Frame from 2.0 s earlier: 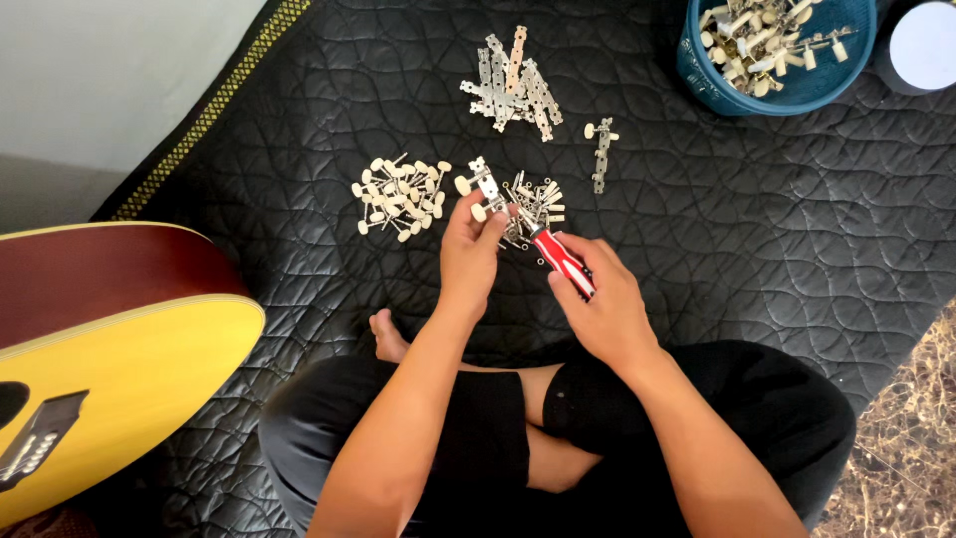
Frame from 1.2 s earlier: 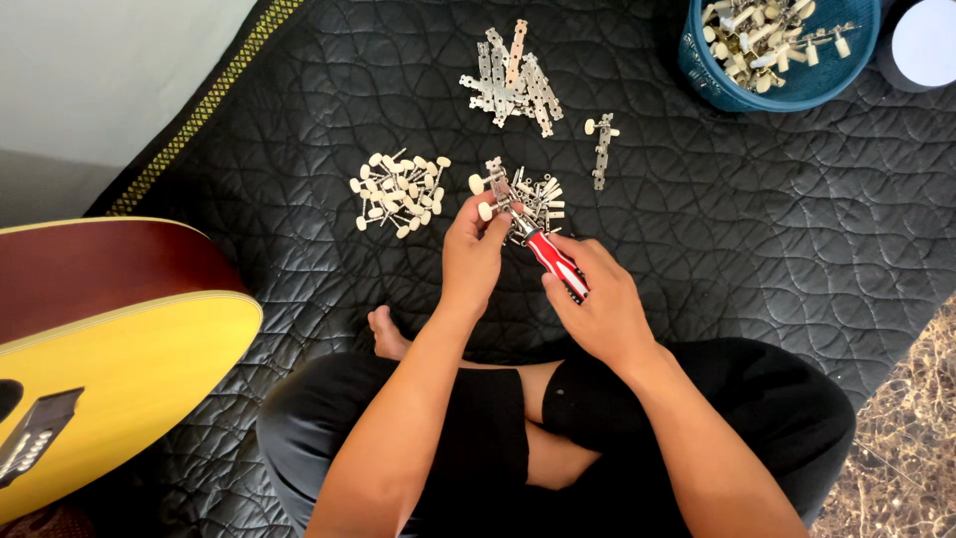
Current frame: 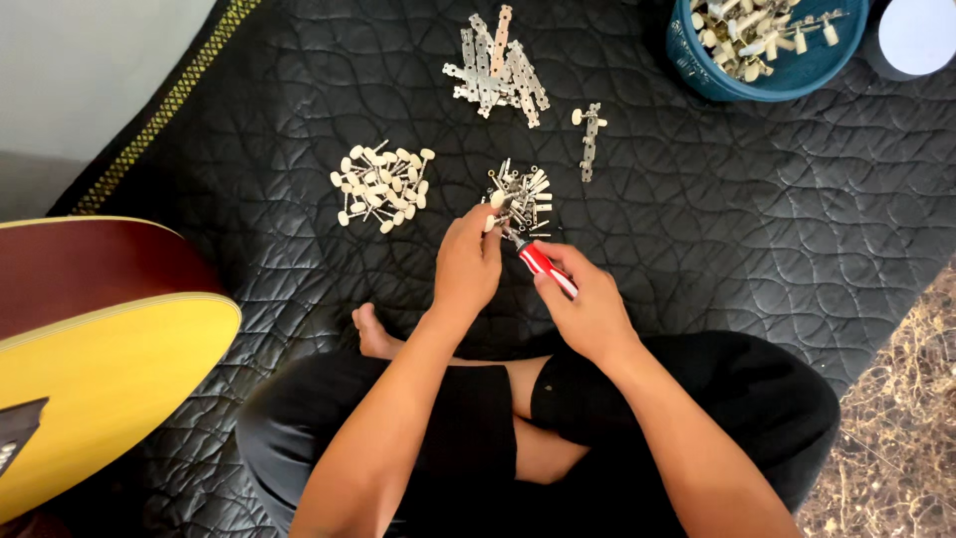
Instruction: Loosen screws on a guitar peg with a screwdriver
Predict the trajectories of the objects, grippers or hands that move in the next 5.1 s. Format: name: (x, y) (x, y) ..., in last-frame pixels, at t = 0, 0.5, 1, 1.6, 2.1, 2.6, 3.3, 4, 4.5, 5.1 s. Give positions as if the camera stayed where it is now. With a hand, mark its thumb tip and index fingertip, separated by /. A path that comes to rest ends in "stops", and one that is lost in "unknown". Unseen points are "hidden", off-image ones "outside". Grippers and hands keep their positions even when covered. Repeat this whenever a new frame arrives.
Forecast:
screwdriver with stars-and-stripes handle: (539, 263) (526, 256) (550, 227) stops
right hand: (538, 276)/(530, 244) (531, 276)/(518, 249) (557, 240)/(579, 205) (565, 236)/(578, 209) (573, 239)/(587, 217) (572, 234)/(594, 221) (573, 232)/(589, 217) (573, 233)/(588, 218) (578, 230)/(589, 208) (576, 234)/(585, 215)

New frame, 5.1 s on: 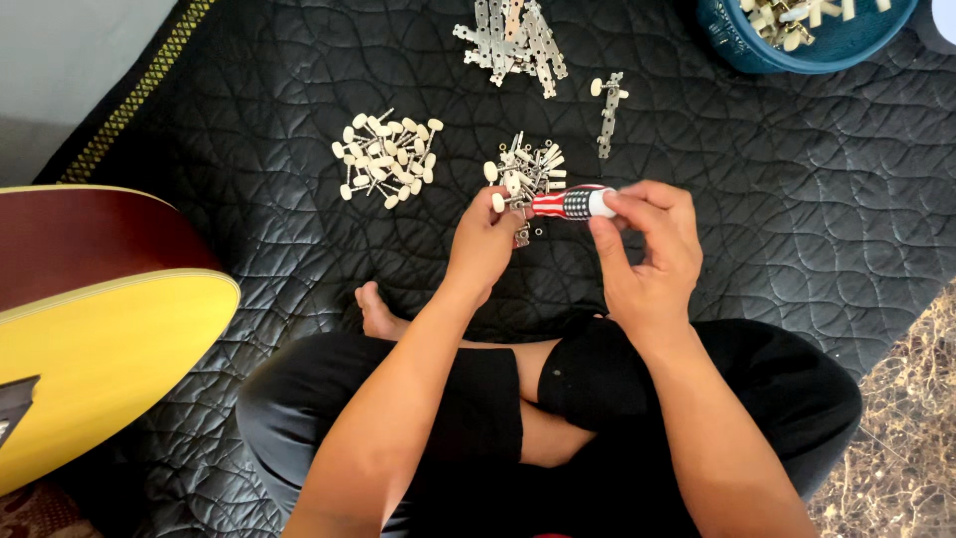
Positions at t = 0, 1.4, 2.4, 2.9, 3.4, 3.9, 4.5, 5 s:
right hand: (598, 216)/(609, 196) (599, 215)/(617, 192) (591, 219)/(605, 203) (605, 212)/(611, 194) (585, 219)/(591, 209) (595, 214)/(591, 188) (582, 218)/(596, 192) (589, 216)/(603, 187)

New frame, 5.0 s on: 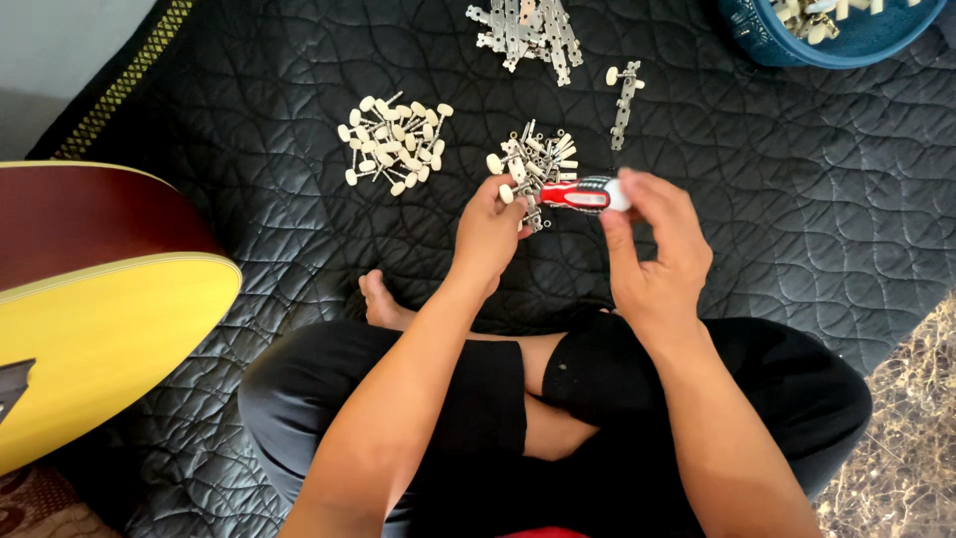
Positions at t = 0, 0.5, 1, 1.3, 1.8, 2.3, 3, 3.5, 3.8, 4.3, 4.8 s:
metal guitar tuner strip with two cream knobs: (523, 190) (524, 191) (522, 190) (524, 191) (523, 192) (521, 190) (521, 191) (517, 190) (511, 186) (503, 179) (500, 175)
left hand: (519, 199)/(520, 182) (518, 203)/(522, 182) (517, 202)/(515, 180) (519, 202)/(517, 180) (514, 201)/(512, 183) (518, 199)/(514, 181) (517, 199)/(513, 181) (512, 199)/(510, 182) (508, 200)/(508, 184) (503, 195)/(504, 176) (499, 189)/(501, 171)
right hand: (607, 208)/(623, 179) (618, 206)/(624, 176) (598, 216)/(616, 195) (595, 216)/(612, 189) (597, 212)/(611, 186) (602, 212)/(612, 188) (587, 215)/(611, 182) (588, 210)/(612, 178) (591, 208)/(614, 178) (593, 216)/(624, 184) (587, 220)/(612, 188)

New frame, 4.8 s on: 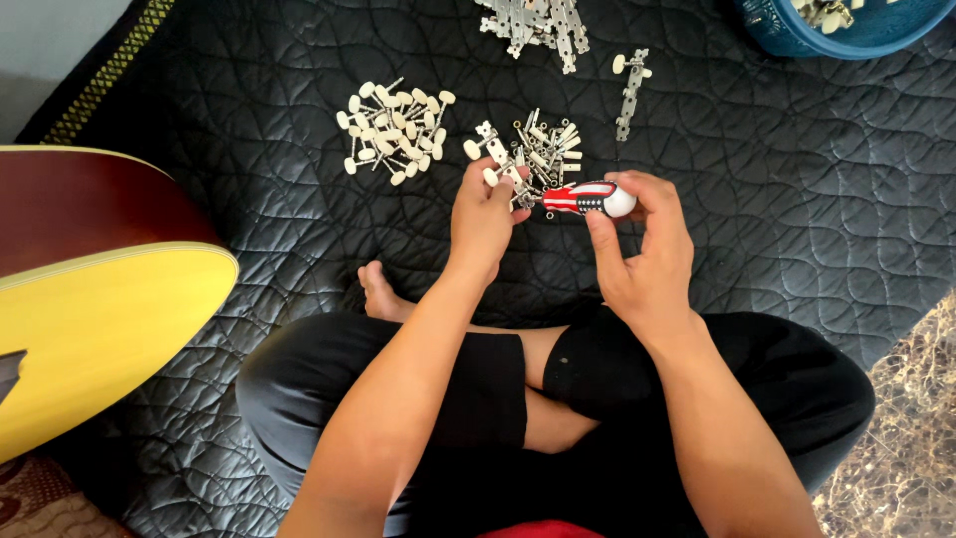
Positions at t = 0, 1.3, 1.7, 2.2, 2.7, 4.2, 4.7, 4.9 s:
screwdriver with stars-and-stripes handle: (580, 199) (587, 189) (588, 189) (577, 198) (566, 205) (552, 223) stops
left hand: (503, 179)/(505, 161) (532, 195)/(511, 171) (506, 180)/(505, 167) (499, 175)/(498, 161) (506, 175)/(496, 160) (506, 161)/(504, 157) (510, 170)/(518, 164) (506, 173)/(512, 166)
right hand: (594, 212)/(621, 179) (606, 203)/(635, 173) (606, 204)/(636, 174) (596, 210)/(627, 181) (578, 217)/(610, 194) (550, 253)/(558, 209) (549, 231)/(547, 206) (545, 231)/(542, 206)

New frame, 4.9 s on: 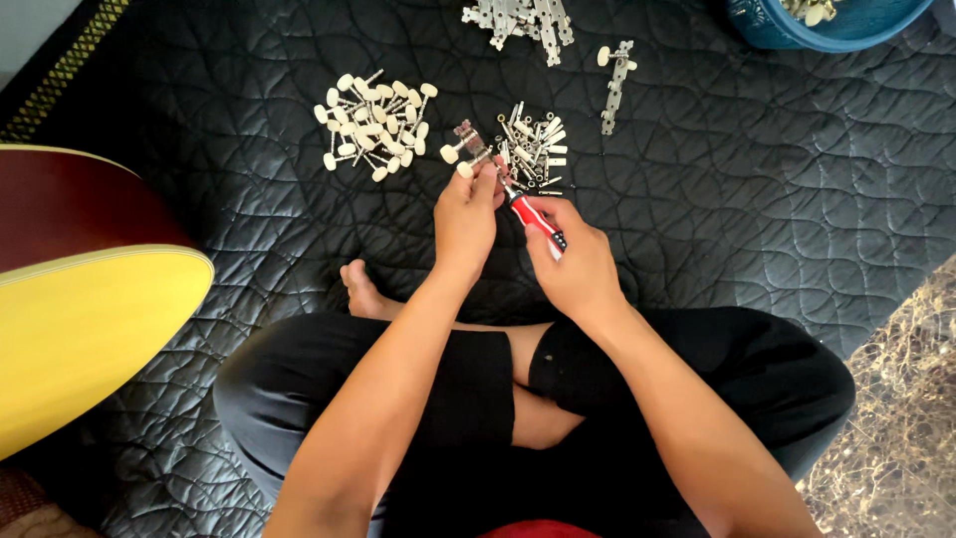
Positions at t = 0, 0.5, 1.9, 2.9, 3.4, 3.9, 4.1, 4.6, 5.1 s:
screwdriver with stars-and-stripes handle: (530, 217) (525, 212) (555, 183) stops
left hand: (488, 168)/(495, 161) (484, 168)/(493, 163) (502, 171)/(511, 174) (502, 173)/(513, 177) stops
right hand: (529, 227)/(526, 202) (531, 240)/(515, 214) (576, 192)/(601, 171) (596, 184)/(605, 159) (582, 189)/(607, 176) (590, 184)/(607, 159) (590, 184)/(606, 163) (590, 188)/(610, 170) (602, 181)/(607, 157)

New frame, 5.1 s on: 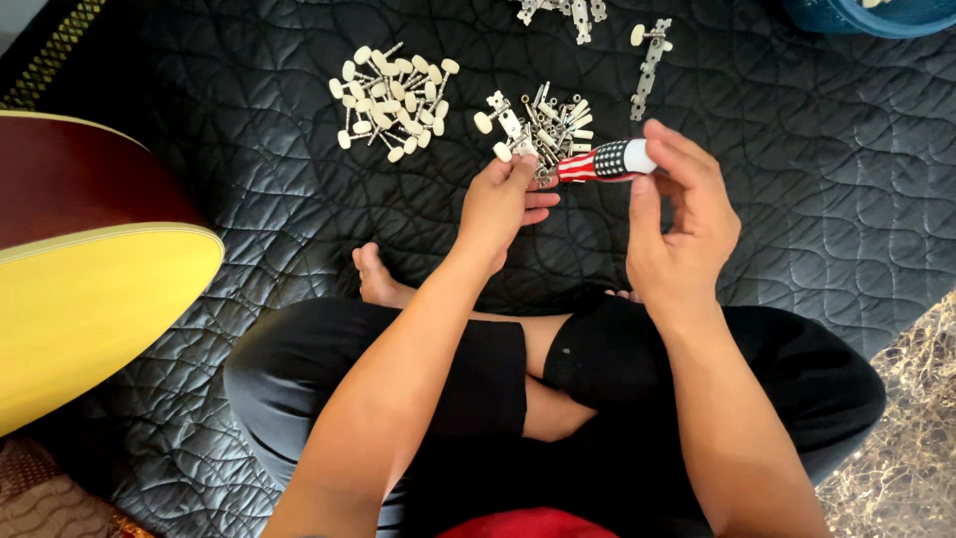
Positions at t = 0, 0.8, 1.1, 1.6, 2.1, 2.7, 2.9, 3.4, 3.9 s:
right hand: (643, 171)/(649, 145) (621, 179)/(649, 157) (627, 179)/(652, 160) (635, 178)/(642, 155) (617, 178)/(672, 139) (608, 179)/(634, 146) (632, 177)/(648, 149) (616, 180)/(641, 161) (625, 175)/(636, 152)

